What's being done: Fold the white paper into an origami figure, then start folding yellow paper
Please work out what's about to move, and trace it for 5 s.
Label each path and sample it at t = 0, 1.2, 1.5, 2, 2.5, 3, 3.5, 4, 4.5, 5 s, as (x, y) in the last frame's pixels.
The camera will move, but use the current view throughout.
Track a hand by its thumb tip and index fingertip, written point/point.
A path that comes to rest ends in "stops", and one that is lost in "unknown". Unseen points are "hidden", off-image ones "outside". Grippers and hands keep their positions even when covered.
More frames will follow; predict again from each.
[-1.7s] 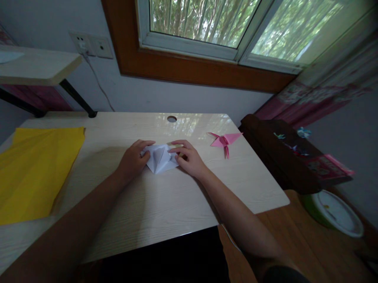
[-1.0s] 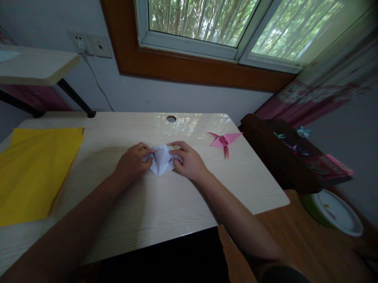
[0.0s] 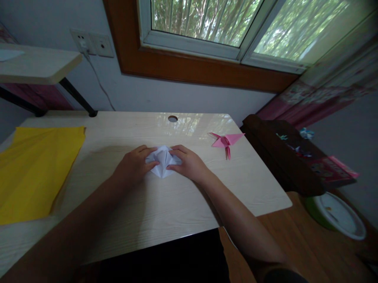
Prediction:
white origami paper: (162, 161) (159, 168) (164, 169) (167, 172) (156, 153) (165, 150) (167, 157) (166, 155) (167, 155) (166, 152)
left hand: (157, 161)/(158, 151) (157, 154)/(154, 156) (163, 157)/(161, 158) (163, 159)/(160, 161) (148, 151)/(146, 138) (162, 158)/(159, 141) (163, 163)/(164, 146) (161, 154)/(160, 147) (162, 155)/(158, 157) (166, 161)/(160, 152)
right hand: (169, 168)/(166, 154) (170, 158)/(170, 152) (171, 157)/(168, 152) (169, 157)/(168, 155) (175, 152)/(173, 146) (167, 163)/(171, 139) (172, 161)/(170, 145) (170, 161)/(170, 147) (172, 156)/(171, 151) (170, 158)/(172, 150)

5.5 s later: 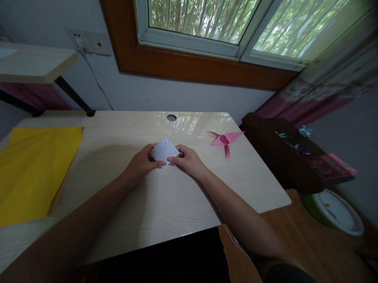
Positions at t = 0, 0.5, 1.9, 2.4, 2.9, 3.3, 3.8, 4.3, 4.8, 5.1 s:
white origami paper: (165, 151) (166, 152) (160, 156) (155, 157) (157, 160) (153, 158) (157, 157) (161, 156) stops
left hand: (166, 163)/(162, 150) (164, 157)/(161, 157) (161, 159)/(165, 149) (149, 147)/(155, 144) (156, 155)/(160, 150) (144, 145)/(148, 141) (142, 150)/(150, 150) (148, 155)/(155, 150) stops
right hand: (168, 159)/(172, 155) (169, 157)/(172, 156) (166, 160)/(169, 152) (163, 169)/(166, 166) (163, 172)/(166, 170) (164, 174)/(166, 173) (172, 164)/(173, 166) (178, 161)/(173, 158) stops

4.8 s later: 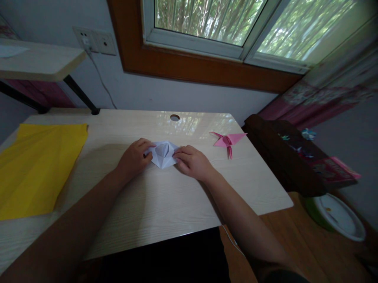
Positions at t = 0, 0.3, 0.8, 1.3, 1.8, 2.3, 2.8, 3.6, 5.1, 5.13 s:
left hand: (151, 152)/(156, 147) (151, 153)/(157, 147) (153, 153)/(158, 144) (152, 148)/(152, 143) (152, 147)/(152, 146) (157, 153)/(158, 150) (162, 154)/(163, 148) (157, 148)/(155, 159) (155, 159)/(160, 157) (156, 160)/(160, 158)
right hand: (178, 161)/(173, 159) (180, 161)/(174, 159) (184, 157)/(176, 146) (178, 161)/(168, 148) (177, 162)/(166, 147) (168, 163)/(169, 152) (169, 153)/(168, 150) (163, 152)/(165, 154) (178, 157)/(175, 156) (178, 156)/(175, 155)

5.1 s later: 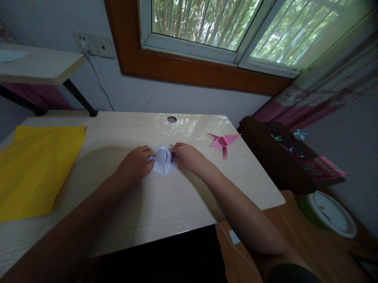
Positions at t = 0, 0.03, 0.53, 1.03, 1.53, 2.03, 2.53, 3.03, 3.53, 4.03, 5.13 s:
white origami paper: (163, 160) (163, 160) (162, 164) (161, 159) (161, 160) (160, 165) (160, 167) (162, 152) (165, 154) (163, 167) (159, 168)
left hand: (153, 160)/(158, 157) (153, 161)/(157, 158) (153, 160)/(152, 163) (153, 158)/(155, 154) (155, 160)/(157, 155) (157, 163)/(159, 156) (157, 163)/(158, 160) (155, 153)/(158, 151) (153, 155)/(158, 150) (155, 159)/(157, 160) (156, 170)/(153, 164)
right hand: (175, 157)/(172, 156) (175, 157)/(173, 156) (174, 158)/(173, 159) (172, 158)/(168, 154) (167, 166)/(166, 156) (164, 167)/(160, 158) (160, 168)/(159, 161) (168, 157)/(167, 140) (168, 151)/(166, 139) (168, 153)/(166, 144) (165, 172)/(163, 163)

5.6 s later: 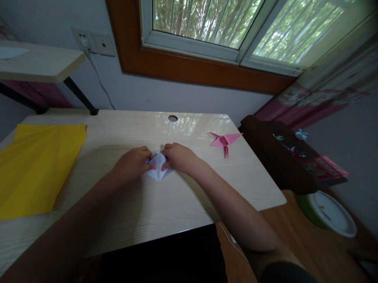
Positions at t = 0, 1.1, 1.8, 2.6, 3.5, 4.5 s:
white origami paper: (158, 166) (159, 169) (159, 171) (159, 174) (159, 167) (161, 168)
right hand: (164, 170)/(163, 159) (163, 167)/(165, 164) (162, 161)/(161, 164) (161, 174)/(161, 167) (163, 169)/(167, 161) (171, 164)/(170, 162)

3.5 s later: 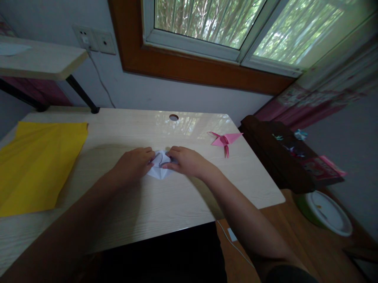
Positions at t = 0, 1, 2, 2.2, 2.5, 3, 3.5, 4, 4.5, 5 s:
white origami paper: (160, 165) (162, 166) (162, 167) (162, 167) (163, 164) (165, 159) (165, 158) (164, 158) (167, 154) (166, 153)
left hand: (152, 163)/(151, 164) (153, 165)/(150, 166) (159, 165)/(154, 166) (159, 163)/(153, 165) (161, 161)/(155, 164) (152, 162)/(152, 161) (155, 160)/(154, 159) (154, 161)/(153, 162) (156, 158)/(156, 156) (154, 157)/(156, 159)
right hand: (165, 167)/(168, 160) (172, 163)/(171, 160) (167, 161)/(167, 161) (164, 165)/(164, 160) (165, 165)/(166, 160) (170, 160)/(168, 152) (170, 160)/(173, 156) (169, 161)/(172, 155) (177, 161)/(180, 155) (176, 155)/(175, 149)

